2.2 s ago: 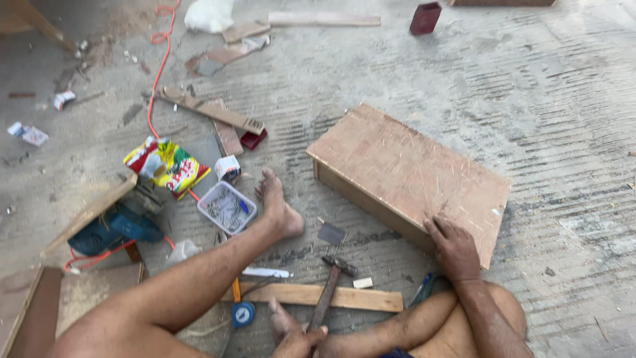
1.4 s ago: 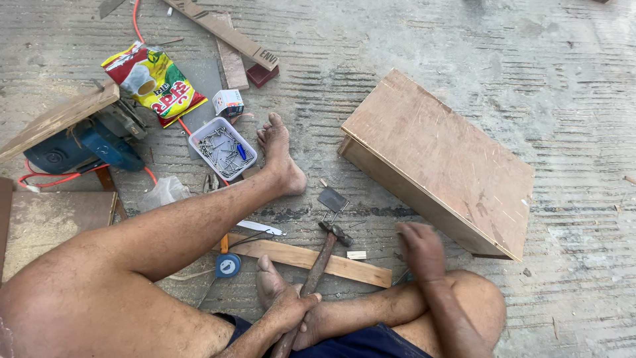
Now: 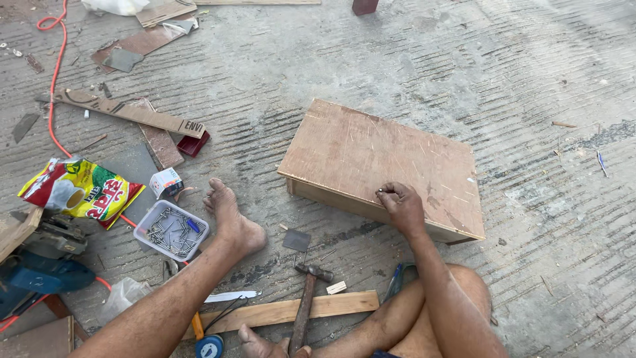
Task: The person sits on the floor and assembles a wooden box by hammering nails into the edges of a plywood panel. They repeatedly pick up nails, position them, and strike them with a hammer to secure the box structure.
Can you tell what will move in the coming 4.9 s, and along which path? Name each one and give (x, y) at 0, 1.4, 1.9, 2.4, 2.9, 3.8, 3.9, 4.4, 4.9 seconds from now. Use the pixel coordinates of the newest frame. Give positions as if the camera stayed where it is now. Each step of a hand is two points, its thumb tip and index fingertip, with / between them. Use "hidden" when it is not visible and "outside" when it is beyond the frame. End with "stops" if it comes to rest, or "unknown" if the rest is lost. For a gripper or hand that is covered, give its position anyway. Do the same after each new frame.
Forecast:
hammer with wooden handle: (303, 311) (333, 244) (332, 232) (323, 238) (331, 226) (323, 220) (320, 224) (328, 228) (350, 219)
small steel nail: (380, 191) (378, 193) (377, 189) (367, 187) stops
left hand: (211, 181)/(208, 196) (217, 182)/(214, 202) (219, 181)/(214, 202) (222, 179)/(214, 200) (219, 178)/(213, 197) (218, 178)/(211, 192) (218, 180)/(210, 196) (217, 183)/(212, 202) (310, 229)/(300, 222)
right hand: (378, 195)/(379, 194) (373, 195)/(375, 194) (370, 192)/(373, 192) (360, 190)/(363, 188) (361, 191)/(364, 188) (356, 207)/(366, 188) (360, 205)/(367, 190) stops

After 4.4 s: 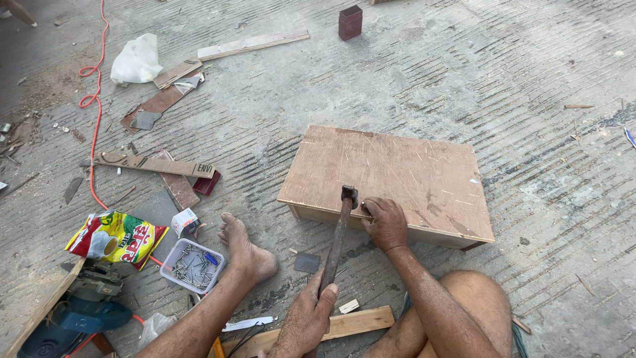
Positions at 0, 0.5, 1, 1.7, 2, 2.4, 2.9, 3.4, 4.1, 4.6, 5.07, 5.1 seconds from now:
plywood box: (388, 185) (388, 185) (388, 185) (388, 185) (388, 185) (388, 185) (388, 185) (388, 185) (388, 185) (388, 185) (416, 184) (416, 183)
hammer with wooden handle: (335, 248) (343, 237) (334, 223) (331, 180) (338, 237) (339, 231) (341, 237) (337, 241) (322, 237) (313, 322) (294, 349) (293, 348)
left hand: (224, 218)/(225, 236) (302, 252)/(298, 246) (332, 264)/(328, 245) (311, 264)/(316, 253) (328, 264)/(324, 257) (328, 260)/(326, 261) (331, 260)/(326, 257) (329, 265)/(322, 262) (229, 215)/(229, 230) (216, 217)/(218, 230) (212, 221)/(216, 232) (211, 221)/(216, 232)
right hand: (364, 218)/(366, 204) (363, 217)/(365, 205) (362, 218)/(365, 204) (389, 219)/(387, 195) (391, 220)/(386, 196) (387, 217)/(386, 195) (388, 218)/(386, 194) (387, 216)/(386, 193) (387, 219)/(386, 194) (368, 213)/(366, 196) (416, 218)/(416, 206) (415, 222)/(415, 208)

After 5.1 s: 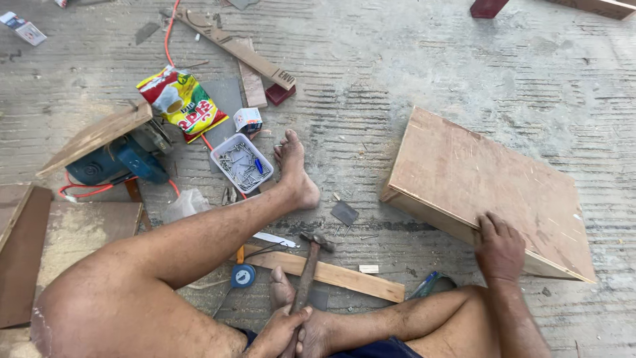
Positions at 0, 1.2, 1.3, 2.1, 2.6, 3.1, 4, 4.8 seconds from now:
hammer with wooden handle: (307, 277) (309, 268) (309, 269) (309, 269) (308, 269) (318, 255) (385, 204) (387, 209)
small steel nail: hidden hidden hidden (426, 190) (423, 187) (421, 189) (417, 189) (413, 190)
left hand: (289, 130)/(278, 143) (293, 129)/(282, 143) (293, 130)/(282, 143) (299, 129)/(286, 148) (298, 129)/(285, 147) (299, 129)/(284, 148) (302, 131)/(285, 146) (352, 153)/(342, 166)
right hand: (468, 227)/(475, 216) (354, 238)/(359, 238) (355, 241)/(361, 240) (427, 194)/(427, 190) (425, 191)/(426, 188) (422, 191)/(424, 189) (418, 192)/(421, 191) (449, 196)/(460, 177)

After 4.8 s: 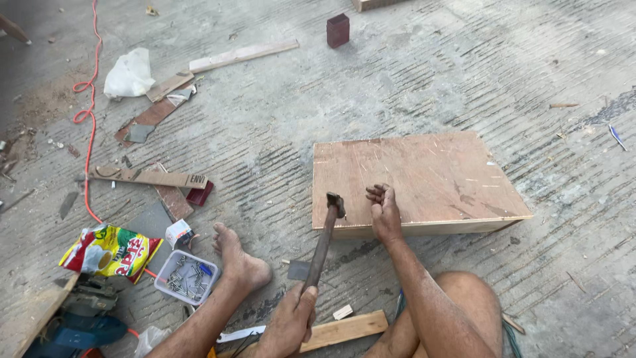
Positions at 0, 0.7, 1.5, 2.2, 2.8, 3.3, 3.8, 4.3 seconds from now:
plywood box: (413, 184) (413, 184) (413, 184) (413, 184) (413, 184) (416, 188) (406, 206) (403, 193)
hammer with wooden handle: (320, 252) (301, 201) (328, 238) (301, 223) (293, 302) (268, 331) (250, 353) (250, 353)
left hand: (244, 231)/(255, 240) (293, 287)/(307, 277) (218, 224)/(220, 238) (217, 224)/(219, 241) (210, 224)/(214, 239) (199, 229)/(206, 241) stops
right hand: (377, 205)/(376, 184) (373, 208)/(371, 189) (373, 206)/(371, 188) (370, 205)/(368, 190) (340, 224)/(340, 204) (317, 228)/(316, 221) (387, 271)/(408, 245) (423, 235)/(424, 232)

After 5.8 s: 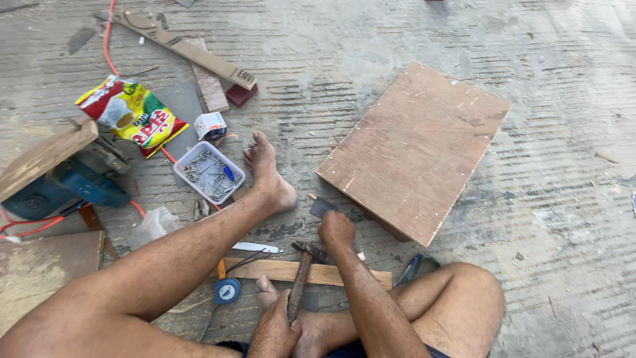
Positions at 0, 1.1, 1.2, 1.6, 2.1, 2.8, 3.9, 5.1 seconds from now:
hammer with wooden handle: (298, 285) (301, 286) (300, 285) (298, 285) (297, 285) (295, 288) (295, 288) (364, 245)
small steel nail: hidden (423, 230) (421, 229) (419, 224) (410, 219) stops
left hand: (256, 133)/(248, 146) (262, 135)/(250, 150) (262, 136)/(250, 151) (261, 136)/(249, 151) (263, 135)/(251, 152) (264, 133)/(251, 150) stops
right hand: (321, 220)/(326, 221) (423, 233)/(423, 228) (421, 233)/(421, 228) (417, 226)/(418, 222) (407, 221)/(409, 218) (408, 220)/(409, 217) (408, 217)/(408, 216) (402, 221)/(403, 218)

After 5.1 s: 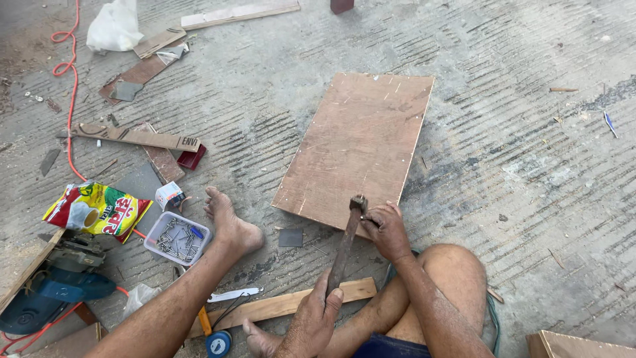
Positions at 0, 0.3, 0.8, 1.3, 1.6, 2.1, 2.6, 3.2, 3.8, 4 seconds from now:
hammer with wooden handle: (341, 257) (332, 251) (318, 238) (327, 243) (274, 249) (263, 248) (252, 259) (330, 258) (306, 242) (285, 240)
left hand: (206, 188)/(207, 206) (206, 188)/(209, 208) (206, 188)/(206, 205) (210, 190)/(209, 206) (211, 192)/(210, 205) (224, 210)/(222, 205) (235, 215)/(247, 213) (323, 277)/(319, 278) (211, 184)/(210, 187) (205, 183)/(208, 188)
right hand: (363, 222)/(364, 219) (362, 221)/(363, 218) (383, 205)/(406, 190) (387, 207)/(385, 205) stops

